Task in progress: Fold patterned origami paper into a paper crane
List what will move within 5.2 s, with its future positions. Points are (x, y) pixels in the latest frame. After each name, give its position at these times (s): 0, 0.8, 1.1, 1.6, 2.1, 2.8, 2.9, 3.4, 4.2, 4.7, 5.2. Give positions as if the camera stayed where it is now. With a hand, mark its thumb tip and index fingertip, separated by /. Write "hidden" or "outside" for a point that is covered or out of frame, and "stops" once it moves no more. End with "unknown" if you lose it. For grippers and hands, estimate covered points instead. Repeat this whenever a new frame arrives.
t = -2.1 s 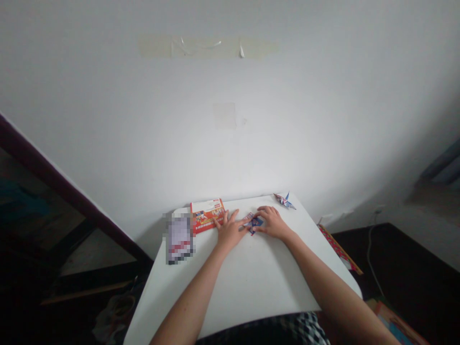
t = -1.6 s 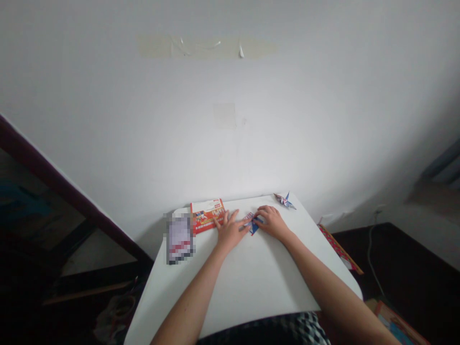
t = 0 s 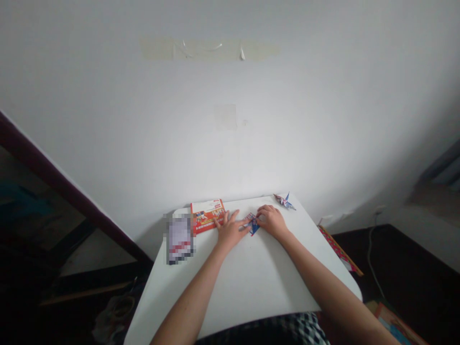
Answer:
left hand: (250, 229)/(250, 221) (250, 228)/(249, 218) (249, 228)/(247, 218) (241, 228)/(243, 223) (243, 226)/(243, 227) (242, 223)/(243, 226) stops
right hand: (257, 220)/(257, 218) (257, 219)/(254, 217) (255, 223)/(253, 218) (256, 223)/(251, 218) (252, 228)/(250, 222) (249, 231)/(251, 222) (249, 230)/(251, 223) (249, 226)/(250, 225) (250, 225)/(247, 221) stops

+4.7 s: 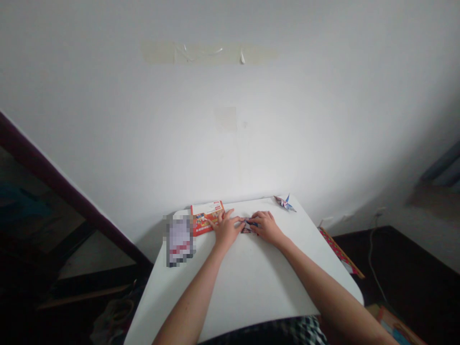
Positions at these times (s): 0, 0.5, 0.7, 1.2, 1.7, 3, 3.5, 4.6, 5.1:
right hand: (250, 227)/(246, 222) (251, 227)/(246, 222) (251, 227)/(246, 222) (249, 228)/(248, 223) (248, 228)/(249, 224) (259, 234)/(247, 223) (254, 231)/(249, 224) stops

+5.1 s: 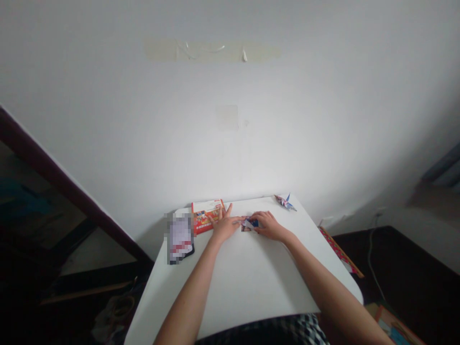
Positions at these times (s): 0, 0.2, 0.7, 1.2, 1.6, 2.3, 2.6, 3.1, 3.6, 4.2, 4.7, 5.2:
left hand: (240, 224)/(243, 219) (240, 224)/(243, 219) (242, 224)/(244, 219) (242, 224)/(243, 224) (248, 228)/(245, 224) (243, 224)/(243, 222) (244, 224)/(243, 225) (250, 230)/(244, 225) (250, 230)/(243, 225) (245, 226)/(244, 218) (243, 224)/(240, 218) (242, 222)/(239, 221)

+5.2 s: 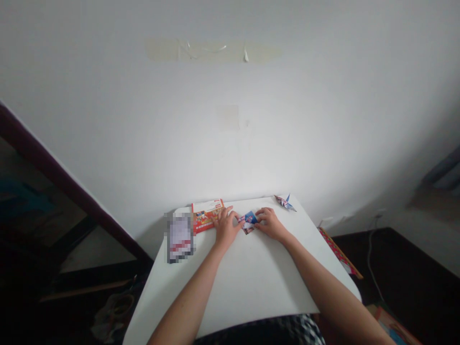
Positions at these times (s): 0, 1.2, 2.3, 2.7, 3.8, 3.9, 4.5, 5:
left hand: (242, 221)/(239, 221) (242, 222)/(242, 219) (246, 228)/(243, 221) (246, 228)/(245, 219) (251, 235)/(247, 221) (251, 235)/(247, 221) (251, 229)/(247, 222) (252, 234)/(246, 222)

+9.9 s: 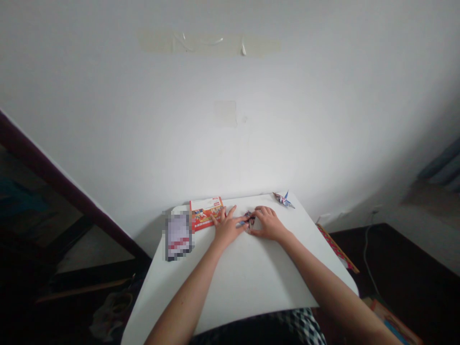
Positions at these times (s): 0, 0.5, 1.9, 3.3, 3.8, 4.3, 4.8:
right hand: (250, 231)/(251, 217) (256, 219)/(253, 216) (251, 232)/(252, 217) (254, 217)/(253, 214) (253, 224)/(253, 215) (251, 232)/(253, 215) (253, 228)/(249, 216)

